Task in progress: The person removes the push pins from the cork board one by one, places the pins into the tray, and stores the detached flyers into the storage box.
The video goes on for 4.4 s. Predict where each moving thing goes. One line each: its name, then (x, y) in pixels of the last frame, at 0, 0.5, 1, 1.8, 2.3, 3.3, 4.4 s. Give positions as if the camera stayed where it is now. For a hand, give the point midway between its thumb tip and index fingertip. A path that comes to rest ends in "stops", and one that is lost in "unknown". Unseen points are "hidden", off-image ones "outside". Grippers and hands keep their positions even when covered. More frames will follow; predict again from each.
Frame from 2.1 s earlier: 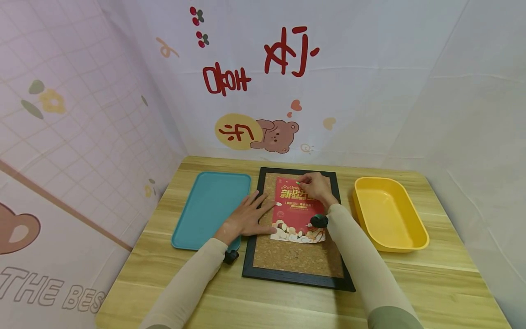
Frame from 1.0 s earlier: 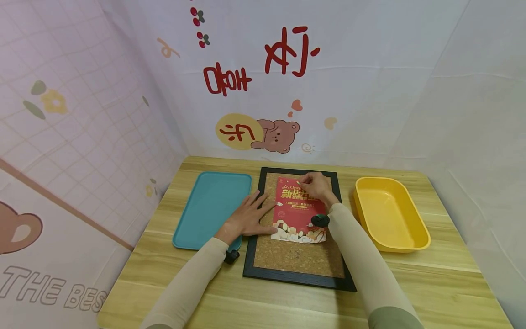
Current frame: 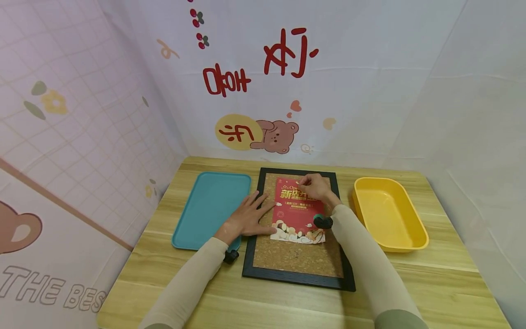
green push pin: (298, 186) (298, 187) (300, 188) (312, 189) (323, 192) (350, 192) (371, 191)
right hand: (300, 187) (300, 187) (302, 189) (313, 190) (324, 193) (353, 193) (373, 192)

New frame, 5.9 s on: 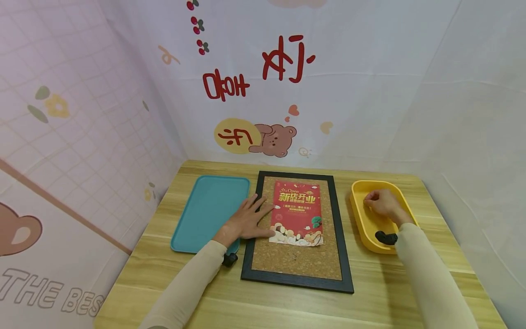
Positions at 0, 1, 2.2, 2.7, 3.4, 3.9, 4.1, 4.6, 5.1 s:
right hand: (368, 203) (370, 201) (367, 192) (356, 188) (334, 192) (325, 197) (323, 198) (322, 202) (322, 203)

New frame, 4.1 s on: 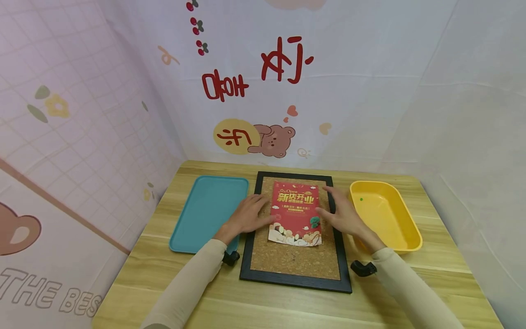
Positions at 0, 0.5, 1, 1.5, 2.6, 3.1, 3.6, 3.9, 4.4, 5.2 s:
red paper flyer: (295, 214) (295, 214) (295, 214) (295, 214) (295, 213) (294, 212) (289, 210) (285, 208) (276, 207) (260, 206)
left hand: (273, 208) (276, 201) (276, 202) (275, 203) (278, 206) (275, 204) (269, 202) (266, 201) (257, 199) (240, 200)
right hand: (322, 198) (321, 202) (320, 203) (319, 205) (316, 207) (316, 206) (312, 204) (309, 203) (300, 202) (283, 202)

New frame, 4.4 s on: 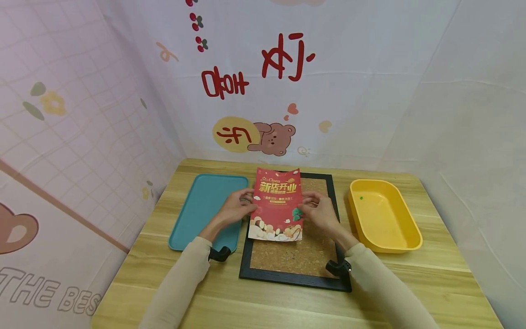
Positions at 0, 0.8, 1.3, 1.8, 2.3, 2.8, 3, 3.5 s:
red paper flyer: (276, 206) (260, 205) (248, 206) (236, 208) (226, 208) (219, 207) (216, 207) (212, 207)
left hand: (257, 198) (240, 199) (228, 199) (218, 201) (208, 201) (201, 199) (199, 199) (195, 199)
right hand: (300, 201) (283, 201) (271, 202) (259, 204) (248, 204) (241, 203) (238, 203) (234, 202)

